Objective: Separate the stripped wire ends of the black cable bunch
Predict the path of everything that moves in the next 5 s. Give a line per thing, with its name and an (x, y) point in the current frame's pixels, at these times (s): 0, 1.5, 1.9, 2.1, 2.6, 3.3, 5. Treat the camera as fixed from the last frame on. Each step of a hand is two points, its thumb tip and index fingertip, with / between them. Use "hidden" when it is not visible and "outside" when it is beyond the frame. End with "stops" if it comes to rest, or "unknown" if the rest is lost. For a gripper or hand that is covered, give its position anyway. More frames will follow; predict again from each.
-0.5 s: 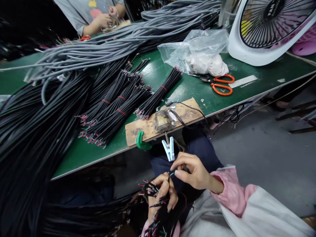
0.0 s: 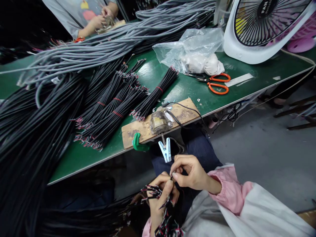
black cable bunch with stripped ends: (165, 211) (166, 209) (166, 209) (166, 209) (174, 201) (173, 190) (171, 221)
left hand: (169, 180)/(171, 187) (169, 180)/(172, 189) (169, 179)/(170, 181) (167, 180)/(166, 172) (174, 178)/(175, 171) (170, 168)/(171, 169) (177, 190)/(173, 201)
right hand: (173, 176)/(170, 176) (171, 178)/(169, 174) (171, 176)/(172, 178) (170, 180)/(170, 180) (172, 173)/(172, 173) (166, 140)/(161, 150) (175, 189)/(177, 189)

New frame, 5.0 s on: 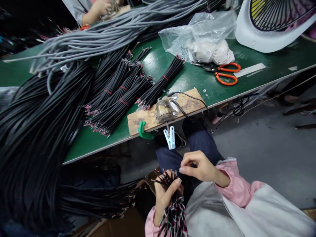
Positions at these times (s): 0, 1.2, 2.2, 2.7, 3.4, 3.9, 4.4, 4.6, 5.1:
black cable bunch with stripped ends: (174, 203) (182, 194) (175, 194) (163, 193) (163, 193) (167, 191) (170, 188) (168, 184) (168, 176)
left hand: (180, 176)/(176, 186) (181, 169)/(176, 178) (177, 172)/(177, 175) (168, 172)/(171, 178) (166, 169)/(173, 178) (172, 169)/(175, 174) (177, 167)/(177, 171) (174, 164)/(174, 168) (172, 155)/(172, 157)
right hand: (179, 174)/(180, 176) (177, 160)/(179, 167) (177, 169)/(178, 167) (175, 166)/(169, 163) (176, 164)/(172, 166) (178, 166)/(175, 159) (178, 161)/(178, 163) (175, 138)/(174, 145) (172, 128)/(165, 140)

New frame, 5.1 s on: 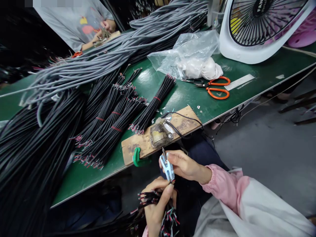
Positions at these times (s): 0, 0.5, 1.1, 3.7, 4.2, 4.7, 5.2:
black cable bunch with stripped ends: (169, 215) (169, 215) (181, 229) (180, 233) (178, 236) (169, 231) (166, 224)
left hand: (171, 185)/(172, 187) (172, 184)/(173, 191) (186, 195)/(183, 200) (179, 199)/(180, 202) unknown
right hand: (168, 155)/(162, 168) (175, 150)/(165, 168) (174, 200)/(175, 196) (175, 182)/(180, 187) (181, 198)/(174, 198) (175, 195)/(177, 192) (178, 180)/(176, 180)

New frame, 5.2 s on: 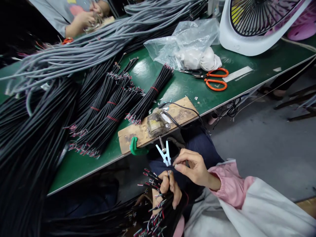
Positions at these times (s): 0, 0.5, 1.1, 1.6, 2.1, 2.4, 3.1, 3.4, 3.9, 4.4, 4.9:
black cable bunch with stripped ends: (163, 205) (164, 206) (167, 209) (172, 212) (172, 211) (171, 210) (173, 210) (171, 210) (169, 217) (171, 202) (173, 193)
left hand: (166, 175)/(173, 187) (166, 175)/(173, 186) (168, 177)/(175, 189) (170, 179)/(174, 190) (168, 178)/(173, 188) (167, 177)/(172, 187) (171, 178)/(175, 188) (168, 177)/(173, 187) (173, 183)/(175, 190) (169, 175)/(170, 179) (171, 169)/(171, 175)
right hand: (175, 167)/(173, 167) (177, 171)/(172, 171) (176, 172)/(170, 173) (173, 175)/(168, 175) (175, 173)/(169, 175) (173, 174)/(168, 171) (173, 177)/(174, 179) (171, 177)/(171, 170) (177, 184)/(177, 183) (166, 140)/(157, 153) (162, 141)/(160, 152)

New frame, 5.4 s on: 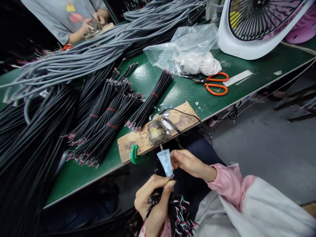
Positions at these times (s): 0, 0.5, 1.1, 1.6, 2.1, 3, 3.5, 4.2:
black cable bunch with stripped ends: (176, 208) (179, 226) (181, 229) (180, 228) (177, 227) (177, 226) (177, 225) (179, 227)
left hand: (173, 179)/(174, 185) (181, 190)/(181, 195) (181, 194)/(181, 200) (177, 193)/(178, 201) (177, 189)/(180, 197) (176, 191)/(178, 203) (176, 190)/(176, 203) (176, 190)/(176, 201)
right hand: (175, 152)/(168, 165) (174, 202)/(173, 193) (177, 187)/(177, 190) (177, 190)/(175, 188) (175, 187)/(177, 187) (176, 185)/(178, 188) (177, 186)/(178, 189) (175, 187)/(174, 185)

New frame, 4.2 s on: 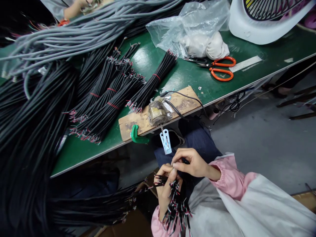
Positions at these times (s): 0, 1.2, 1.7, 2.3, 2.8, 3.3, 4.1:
black cable bunch with stripped ends: (175, 199) (182, 205) (177, 205) (176, 206) (175, 203) (158, 189) (165, 182)
left hand: (174, 169)/(173, 178) (185, 176)/(183, 184) (179, 173)/(180, 178) (178, 171)/(181, 181) (179, 174)/(178, 177) (164, 162)/(164, 165) (168, 157)/(167, 165)
right hand: (173, 165)/(172, 165) (177, 167)/(184, 171) (181, 164)/(178, 165) (181, 168)/(176, 169) (180, 170)/(179, 172) (166, 129)/(160, 143) (165, 131)/(159, 144)

